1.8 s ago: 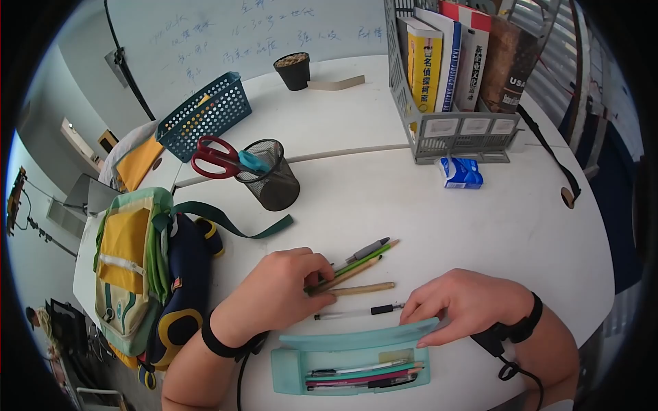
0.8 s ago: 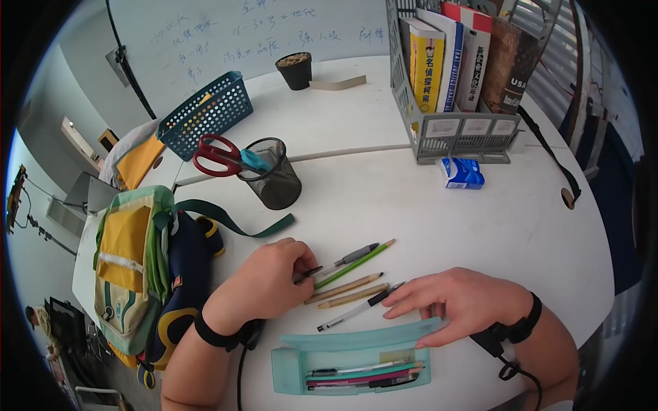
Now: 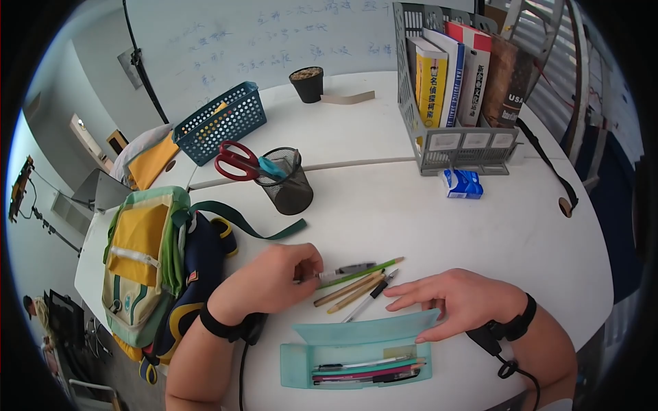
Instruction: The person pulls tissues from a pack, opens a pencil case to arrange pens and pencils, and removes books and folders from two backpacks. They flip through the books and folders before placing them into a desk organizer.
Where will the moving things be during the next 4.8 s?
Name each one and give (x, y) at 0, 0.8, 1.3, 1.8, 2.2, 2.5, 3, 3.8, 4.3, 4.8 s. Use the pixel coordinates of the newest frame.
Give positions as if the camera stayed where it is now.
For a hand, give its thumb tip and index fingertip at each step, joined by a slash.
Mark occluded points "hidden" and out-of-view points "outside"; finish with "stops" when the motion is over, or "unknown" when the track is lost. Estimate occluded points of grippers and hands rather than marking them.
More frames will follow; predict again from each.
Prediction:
teal pencil case: (356, 357) (355, 356) (355, 356) (368, 353) (369, 351) (368, 351) (367, 350) (368, 349) (366, 348) (362, 346)
gray-grip gel pen: (340, 271) (219, 275) (231, 296) (358, 358) (371, 350) (368, 352) (374, 349) stops
white clear pen: (363, 363) (363, 363) (363, 363) (363, 363) (363, 363) (363, 363) (363, 363) (375, 353) stops
teal pencil: (366, 369) (366, 369) (366, 369) (366, 369) (366, 369) (366, 369) (366, 369) (366, 369) (366, 369) (383, 365)
pink pencil: (367, 374) (367, 374) (367, 374) (367, 374) (367, 374) (367, 374) (367, 374) (367, 374) (367, 374) (380, 370)
left hand: (314, 288)/(313, 278) (182, 238)/(167, 218) (194, 261)/(166, 236) (335, 373)/(303, 378) (337, 372)/(346, 371) (328, 371)/(340, 367) (333, 372)/(341, 367) (340, 382)/(348, 369) stops
right hand: (422, 341)/(390, 311) (420, 341)/(392, 310) (420, 339)/(394, 308) (420, 332)/(396, 305) (418, 332)/(396, 307) (417, 331)/(397, 306) (414, 329)/(398, 303) stops

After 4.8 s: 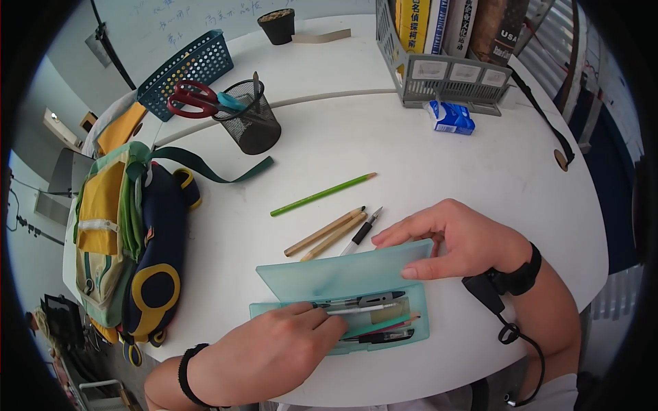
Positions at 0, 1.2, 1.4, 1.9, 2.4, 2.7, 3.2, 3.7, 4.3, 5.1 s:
teal pencil case: (344, 303) (347, 304) (348, 305) (340, 320) (340, 333) (341, 341) (341, 336) (343, 337) (341, 335) (355, 323)
white clear pen: (355, 309) (347, 304) (345, 303) (263, 205) (289, 197) (288, 194) (284, 193) (277, 197) stops
teal pencil: (370, 328) (370, 329) (351, 290) (264, 197) (282, 194) (282, 186) (281, 180) stops
pink pencil: (367, 333) (367, 349) (335, 339) (253, 204) (297, 212) (294, 200) (278, 189) stops
wooden pencil with yellow tip: (333, 237) (333, 237) (333, 237) (333, 237) (333, 237) (333, 237) (333, 237) (307, 215) (244, 354) (357, 333)
left hand: (321, 348)/(330, 336) (309, 343)/(324, 322) (280, 335)/(294, 308) (235, 238)/(229, 226) (265, 224)/(252, 215) (262, 209)/(256, 198) (274, 216)/(270, 200) (285, 231)/(276, 224) (241, 406)/(259, 385) (347, 359)/(342, 341)
right hand: (409, 275)/(383, 247) (408, 275)/(383, 247) (407, 272)/(382, 246) (419, 301)/(390, 283) (427, 311)/(390, 300) (423, 317)/(390, 306) (421, 314)/(411, 303) (422, 313)/(416, 303) (423, 316)/(403, 302) (420, 301)/(412, 292)

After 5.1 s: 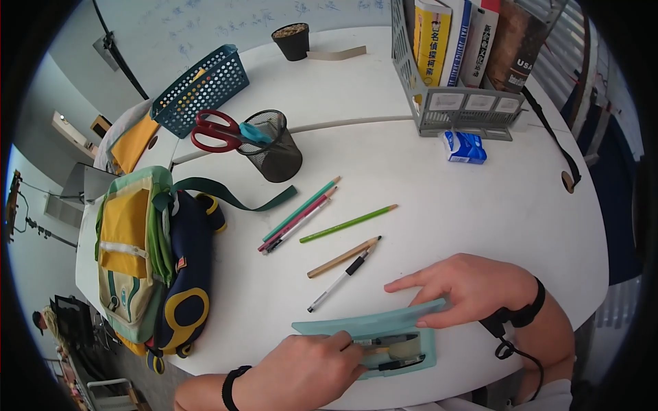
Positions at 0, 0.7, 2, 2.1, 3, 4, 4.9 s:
gray-grip gel pen: (377, 342) (377, 342) (377, 342) (377, 342) (386, 337) (384, 349) (383, 359)
wooden pencil with yellow tip: (372, 349) (372, 362) (376, 363) (378, 366) (377, 340) (370, 333) (365, 338)
left hand: (363, 372)/(359, 357) (341, 369)/(331, 360) (354, 372)/(347, 370) (352, 371)/(348, 368) (347, 361)/(358, 350) (353, 367)/(362, 359) (314, 367)/(334, 366)
right hand: (426, 324)/(421, 315) (422, 319)/(434, 311) (422, 316)/(438, 300) (421, 317)/(437, 300) (423, 314)/(402, 295) (421, 313)/(404, 297) (425, 313)/(413, 300)

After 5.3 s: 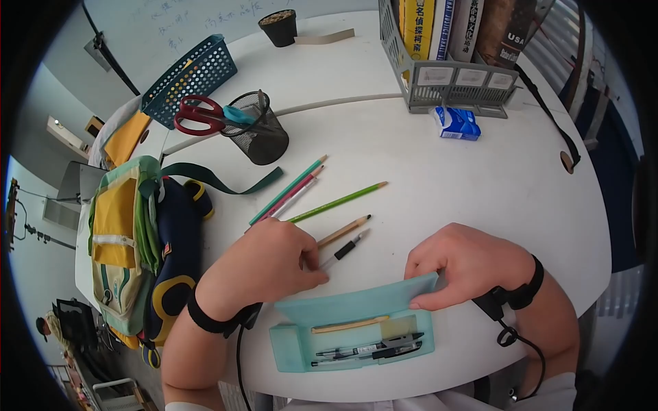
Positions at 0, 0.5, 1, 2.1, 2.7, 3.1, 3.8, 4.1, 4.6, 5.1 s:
clear pen with black grip: (339, 255) (366, 347) (374, 331) (372, 328) (372, 328) (372, 328) (377, 340) (367, 342) stops
white clear pen: (294, 199) (294, 199) (294, 199) (294, 199) (294, 199) (294, 199) (294, 199) (294, 199) (290, 204) (292, 253)
wooden pencil with dark tip: (336, 235) (336, 235) (336, 235) (367, 335) (365, 326) (362, 325) (366, 330) (354, 331) stops
left hand: (315, 277)/(306, 268) (330, 359)/(323, 357) (343, 353)/(335, 352) (329, 350)/(321, 347) (340, 355)/(343, 347) (343, 358)/(342, 350) (336, 359)/(349, 343) (343, 358)/(358, 341) (269, 234)/(263, 221) (256, 280)/(250, 274)
right hand: (419, 307)/(421, 293) (422, 298)/(421, 292) (421, 294)/(413, 286) stops

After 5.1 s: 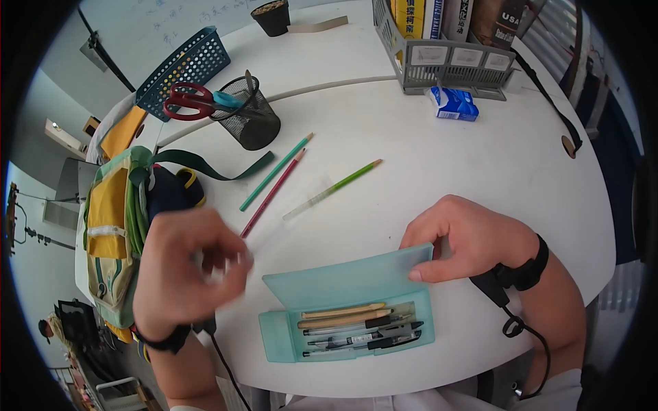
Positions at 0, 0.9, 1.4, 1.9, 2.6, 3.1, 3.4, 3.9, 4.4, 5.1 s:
gray-grip gel pen: (370, 336) (370, 336) (370, 336) (386, 340) (301, 176) (322, 176) (322, 183) stops
clear pen with black grip: (360, 326) (360, 326) (360, 326) (323, 239) (297, 173) (312, 176) (309, 186) stops
white clear pen: (280, 234) (370, 342) (379, 344) (381, 343) (294, 170) (304, 174) (302, 184) stops
black-capped gel pen: (364, 346) (364, 346) (364, 346) (377, 353) (290, 180) (302, 166) (298, 180) stops
slim gray pen: (250, 85) (250, 85) (250, 85) (250, 85) (250, 85) (250, 85) (248, 81) (103, 177) (404, 312) (384, 323)
left hand: (242, 264)/(235, 257) (330, 361)/(327, 341) (344, 364)/(341, 340) (345, 363)/(338, 349) (277, 209)/(258, 202) (295, 200)/(274, 178) (251, 90)/(237, 82) (35, 175)/(49, 134) (378, 338)/(396, 316) (337, 349)/(338, 343)

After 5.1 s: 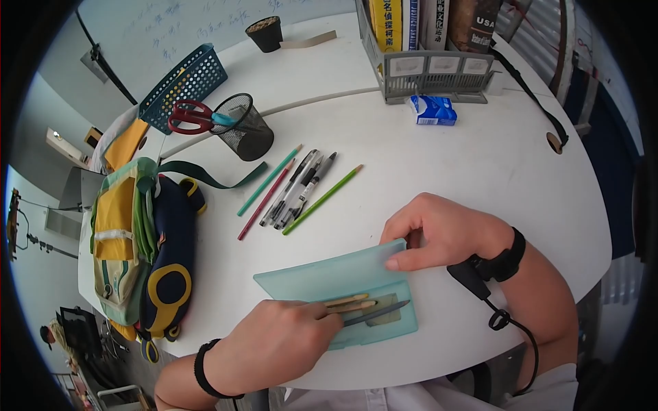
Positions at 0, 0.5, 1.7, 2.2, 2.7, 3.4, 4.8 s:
teal pencil case: (339, 300) (329, 298) (321, 290) (320, 297) (323, 294) (325, 291) (332, 288)
gray-grip gel pen: (311, 188) (311, 188) (311, 188) (311, 188) (311, 188) (319, 177) (360, 325)
clear pen with black grip: (299, 192) (299, 192) (299, 192) (299, 192) (299, 192) (318, 188) (357, 311)
white clear pen: (293, 190) (293, 190) (293, 190) (293, 190) (293, 190) (305, 181) (346, 301)
black-capped gel pen: (289, 187) (289, 187) (289, 187) (289, 187) (289, 187) (309, 177) (358, 309)
slim gray pen: (368, 315) (360, 325) (394, 318) (169, 88) (230, 125) stops
left hand: (323, 338)/(324, 332) (318, 335)/(321, 329) (362, 324)/(362, 321) (144, 87)/(140, 82) (220, 152)/(217, 146) (297, 205)/(288, 191) (318, 323)/(330, 306)
right hand: (392, 267)/(390, 260) (394, 268)/(393, 260) (398, 273)/(395, 266) (389, 270)/(384, 262) (389, 267)/(384, 260) (387, 264)/(385, 257) (385, 261)/(409, 253)

